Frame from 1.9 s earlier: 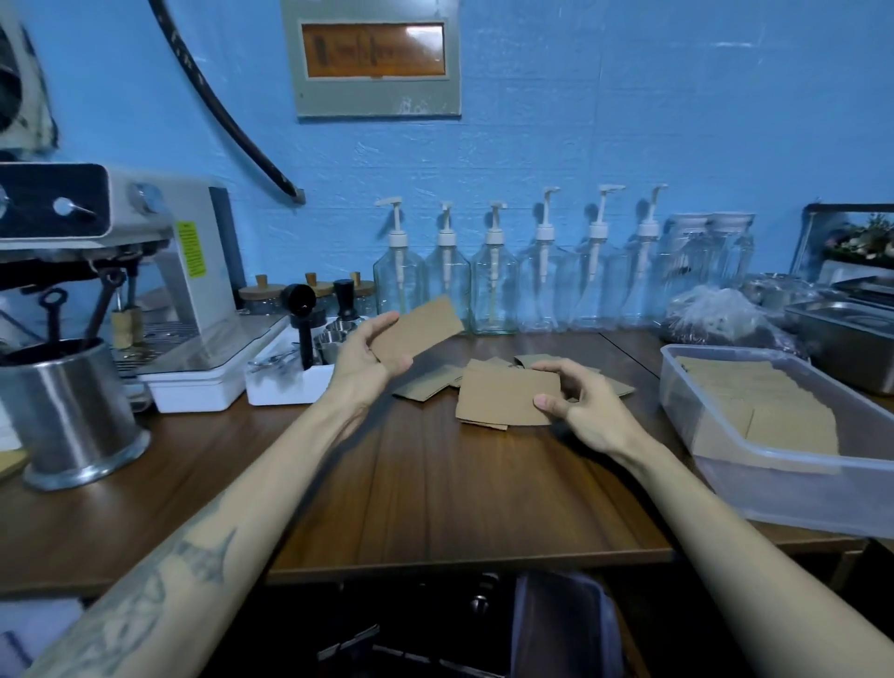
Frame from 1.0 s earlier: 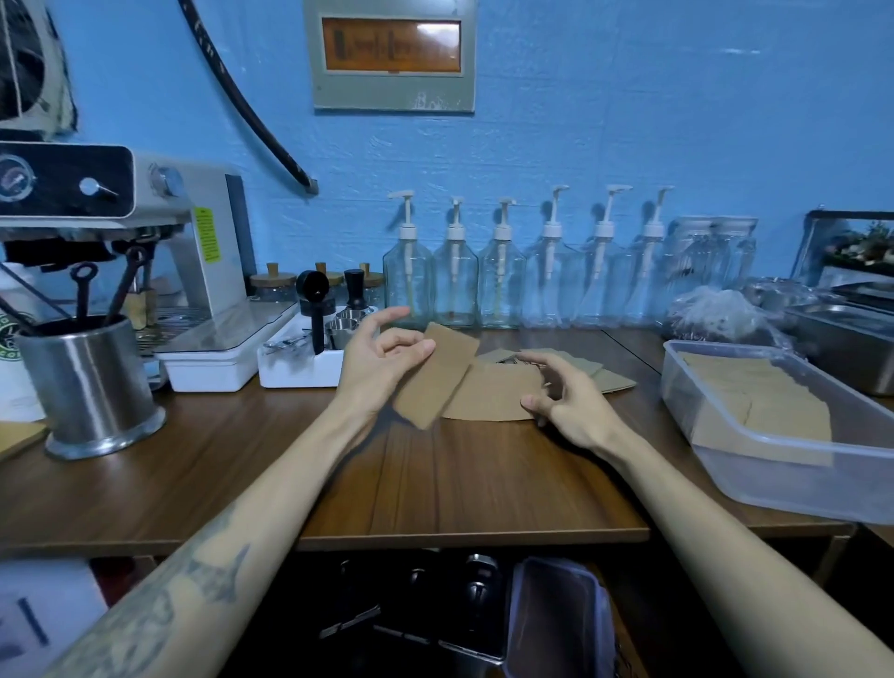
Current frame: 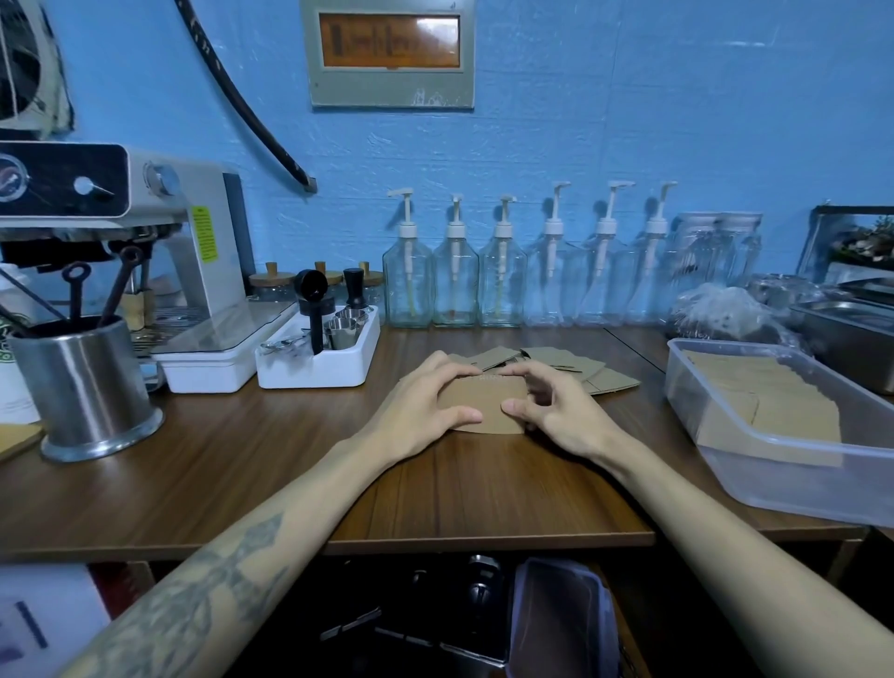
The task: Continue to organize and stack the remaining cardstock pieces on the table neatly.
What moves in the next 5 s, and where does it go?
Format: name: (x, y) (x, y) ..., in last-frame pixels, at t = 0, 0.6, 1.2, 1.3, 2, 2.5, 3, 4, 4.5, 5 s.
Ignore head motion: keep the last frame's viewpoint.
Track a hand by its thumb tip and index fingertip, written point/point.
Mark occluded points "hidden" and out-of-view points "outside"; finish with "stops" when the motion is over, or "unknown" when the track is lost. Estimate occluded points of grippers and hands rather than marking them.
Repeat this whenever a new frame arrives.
stack of brown cardstock sleeves: (483, 404) (497, 400) (496, 401) (497, 401) (497, 400) (500, 402) (439, 404) (406, 390) stops
brown cardstock sleeve: (439, 369) (439, 369) (434, 363) (430, 363) (378, 360) (424, 411) hidden hidden hidden hidden
left hand: (483, 413)/(481, 369) (438, 361)/(398, 364) (436, 387)/(409, 358) (426, 394)/(404, 355) (349, 372)/(320, 323) (422, 398)/(430, 378) (435, 414)/(419, 343) (398, 399)/(392, 364) (400, 406)/(398, 360) (400, 407)/(399, 365)
right hand: (500, 401)/(495, 373) (527, 399)/(520, 373) (527, 401)/(520, 376) (526, 401)/(520, 376) (527, 401)/(521, 375) (525, 399)/(519, 372) (483, 412)/(459, 374) (514, 359)/(521, 344) (529, 358)/(558, 356) (544, 367)/(564, 358)

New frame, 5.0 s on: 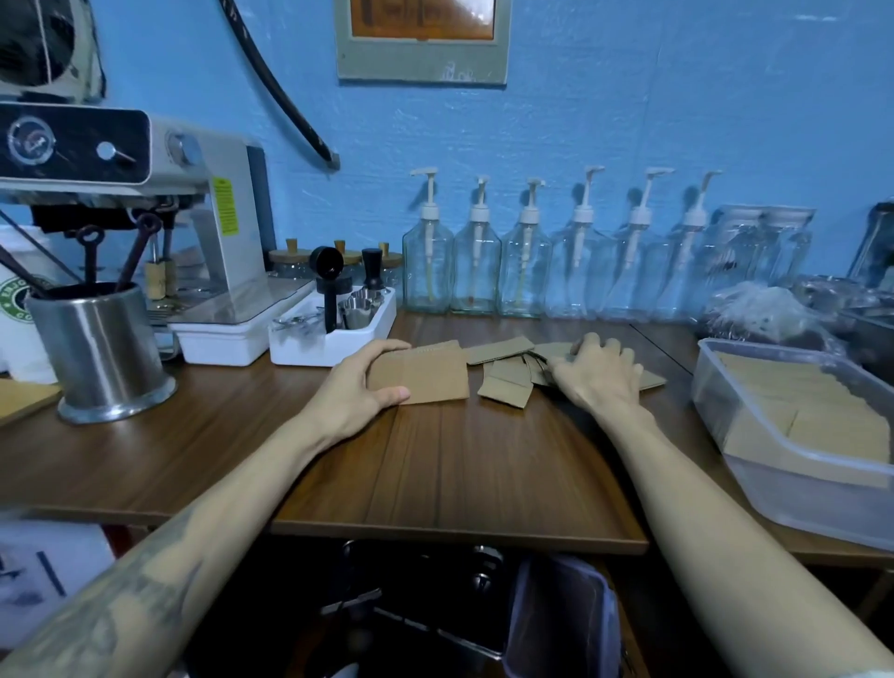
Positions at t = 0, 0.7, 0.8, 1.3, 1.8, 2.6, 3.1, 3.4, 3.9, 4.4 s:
stack of brown cardstock sleeves: (419, 373) (421, 375) (419, 375) (412, 378) (416, 372) (425, 383) (418, 373) (396, 364) stops
brown cardstock sleeve: (562, 352) (547, 311) (525, 306) (459, 350) (463, 386) hidden hidden hidden hidden hidden
brown cardstock sleeve: (497, 350) (497, 350) (497, 350) (497, 350) (497, 350) (497, 350) (497, 350) (497, 350) (490, 342) (484, 331)
left hand: (409, 392)/(410, 348) (408, 392)/(409, 349) (407, 392)/(409, 349) (406, 399)/(408, 346) (403, 378)/(405, 348) (422, 382)/(419, 348) (403, 374)/(399, 346) (385, 368)/(373, 347) stops
right hand: (562, 360)/(584, 352) (553, 343)/(570, 305) (543, 336)/(549, 300) (501, 356)/(514, 315) (472, 385)/(459, 362) (445, 382)/(444, 338) (488, 343)/(490, 326) (492, 355)/(500, 341) (491, 359)/(498, 339) (505, 338)/(500, 333)

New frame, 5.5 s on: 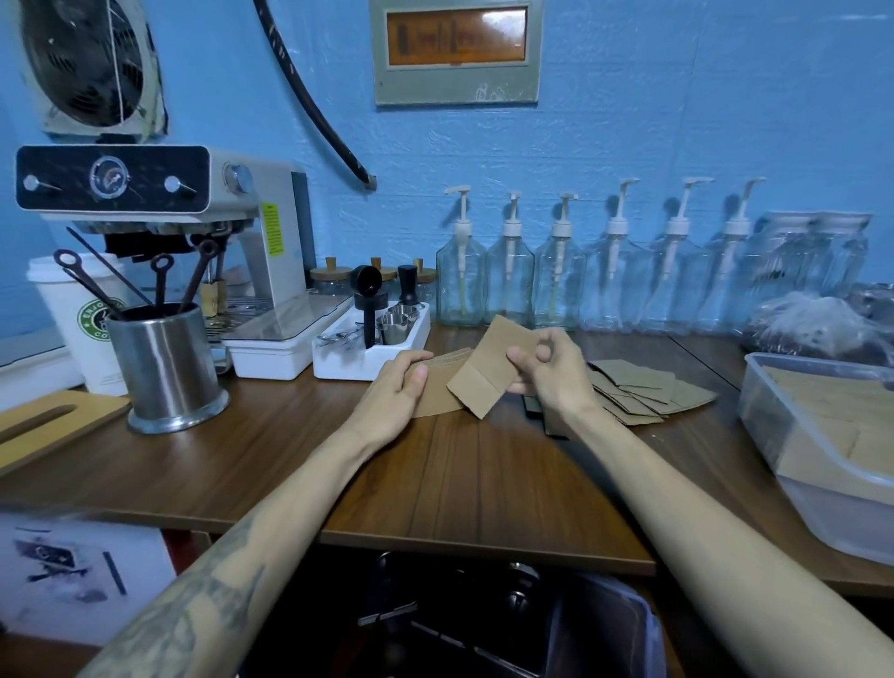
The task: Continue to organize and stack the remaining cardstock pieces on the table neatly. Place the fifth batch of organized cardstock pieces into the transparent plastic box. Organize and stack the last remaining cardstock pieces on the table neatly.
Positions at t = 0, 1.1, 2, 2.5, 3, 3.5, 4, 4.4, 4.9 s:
stack of brown cardstock sleeves: (441, 384) (453, 394) (589, 363) outside outside outside outside outside outside
left hand: (426, 363)/(436, 355) (442, 399)/(436, 361) (549, 386)/(514, 329) (778, 402)/(767, 399) (791, 395)/(780, 390) (797, 393)/(778, 389) (794, 389)/(776, 387) (792, 390)/(768, 382) (700, 378)/(687, 359)
right hand: (514, 350)/(524, 343) (465, 382)/(459, 356) (592, 351)/(599, 335) outside (890, 469)/outside (878, 474)/(873, 426) (886, 464)/(885, 430) (882, 455)/(886, 418) (788, 373)/(793, 351)

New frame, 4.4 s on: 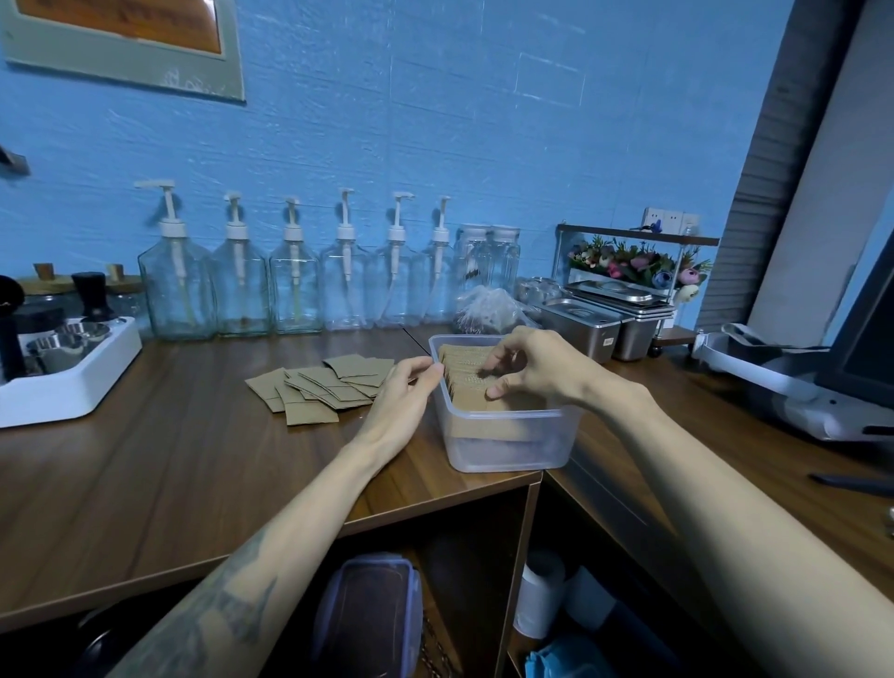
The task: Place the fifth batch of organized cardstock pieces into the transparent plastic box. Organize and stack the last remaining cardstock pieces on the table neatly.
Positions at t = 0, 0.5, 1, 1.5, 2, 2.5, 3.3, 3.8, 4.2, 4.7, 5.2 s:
brown cardstock sleeve: hidden hidden hidden (323, 381) (285, 383) (275, 377) (209, 399) stops
brown cardstock sleeve: hidden hidden hidden hidden hidden hidden (313, 380) (313, 380) (295, 367) (269, 339) (221, 390)
left hand: (436, 361)/(432, 357) (375, 362)/(371, 346) (273, 378)/(268, 355) (265, 392)/(263, 378) (252, 393)/(244, 373) (234, 381)/(238, 380) (171, 403)/(175, 386) (168, 400)/(173, 386) (167, 400)/(172, 384) (169, 404)/(181, 379) (168, 386)/(192, 380)
right hand: (488, 397)/(491, 371) (424, 348)/(431, 331) (315, 367)/(324, 349) (328, 370)/(348, 373) (309, 401)/(301, 385) (294, 359)/(285, 358) (314, 387)/(332, 382) (310, 386)/(328, 381) (292, 390)/(299, 347) (286, 341)/(294, 324) (247, 381)/(268, 378)

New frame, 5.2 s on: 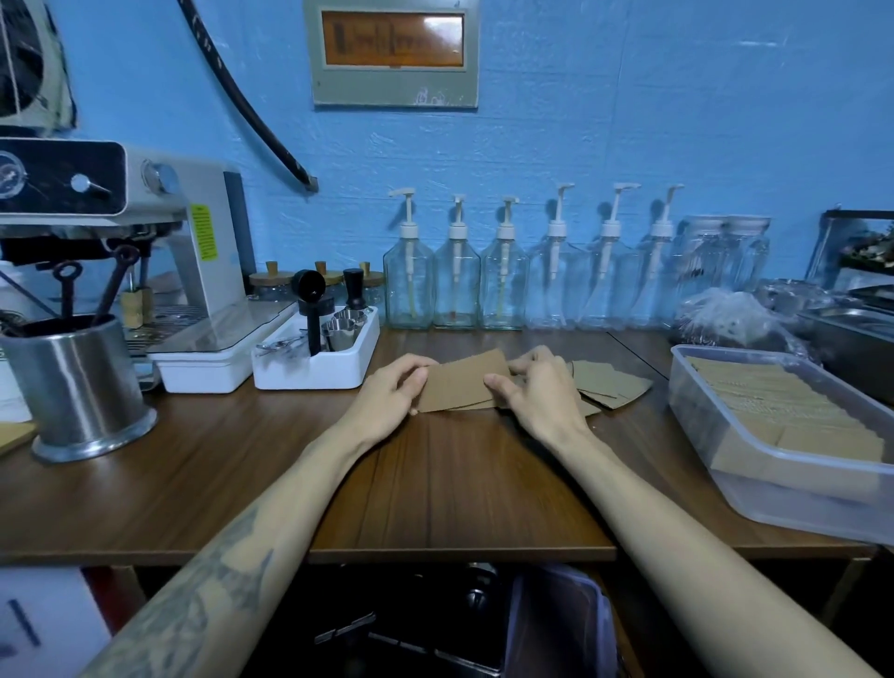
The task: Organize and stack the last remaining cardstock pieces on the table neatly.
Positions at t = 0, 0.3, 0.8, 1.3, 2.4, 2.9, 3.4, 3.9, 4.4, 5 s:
brown cardstock sleeve: hidden hidden hidden (532, 383) (522, 366) (492, 366) hidden hidden hidden hidden
brown cardstock sleeve: hidden hidden hidden hidden hidden hidden (521, 384) (514, 374) (515, 344) (494, 380)
left hand: (424, 372)/(443, 369) (427, 387)/(440, 367) (427, 390)/(437, 371) (426, 392)/(435, 371) (423, 387)/(432, 369) (418, 377)/(434, 369) (429, 390)/(436, 373) stops
right hand: (488, 375)/(500, 374) (487, 391)/(480, 345) (488, 399)/(480, 365) (536, 391)/(552, 388) (534, 361)/(527, 333) (505, 377)/(519, 319) (523, 376)/(522, 372) (521, 398)/(521, 370) (530, 362)/(519, 361) (509, 369)/(514, 332)

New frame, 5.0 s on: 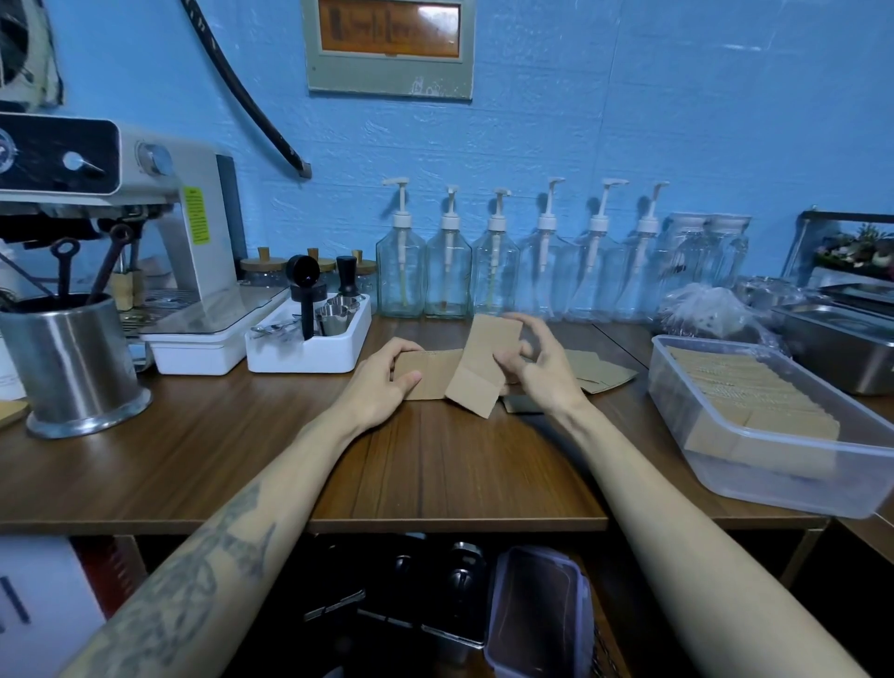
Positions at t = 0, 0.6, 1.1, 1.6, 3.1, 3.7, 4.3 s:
brown cardstock sleeve: (483, 365) (452, 375) hidden hidden hidden hidden hidden
brown cardstock sleeve: hidden hidden hidden (497, 372) (492, 351) hidden hidden
left hand: (419, 372)/(424, 354) (432, 362)/(432, 355) (432, 377)/(440, 349) (416, 375)/(416, 358) (401, 379)/(406, 361) (417, 388)/(419, 361) (405, 384)/(405, 362)
right hand: (498, 355)/(504, 319) (474, 377)/(487, 341) (465, 382)/(461, 347) (487, 372)/(491, 354) (501, 366)/(520, 332) (461, 385)/(482, 326) (475, 363)/(485, 353)

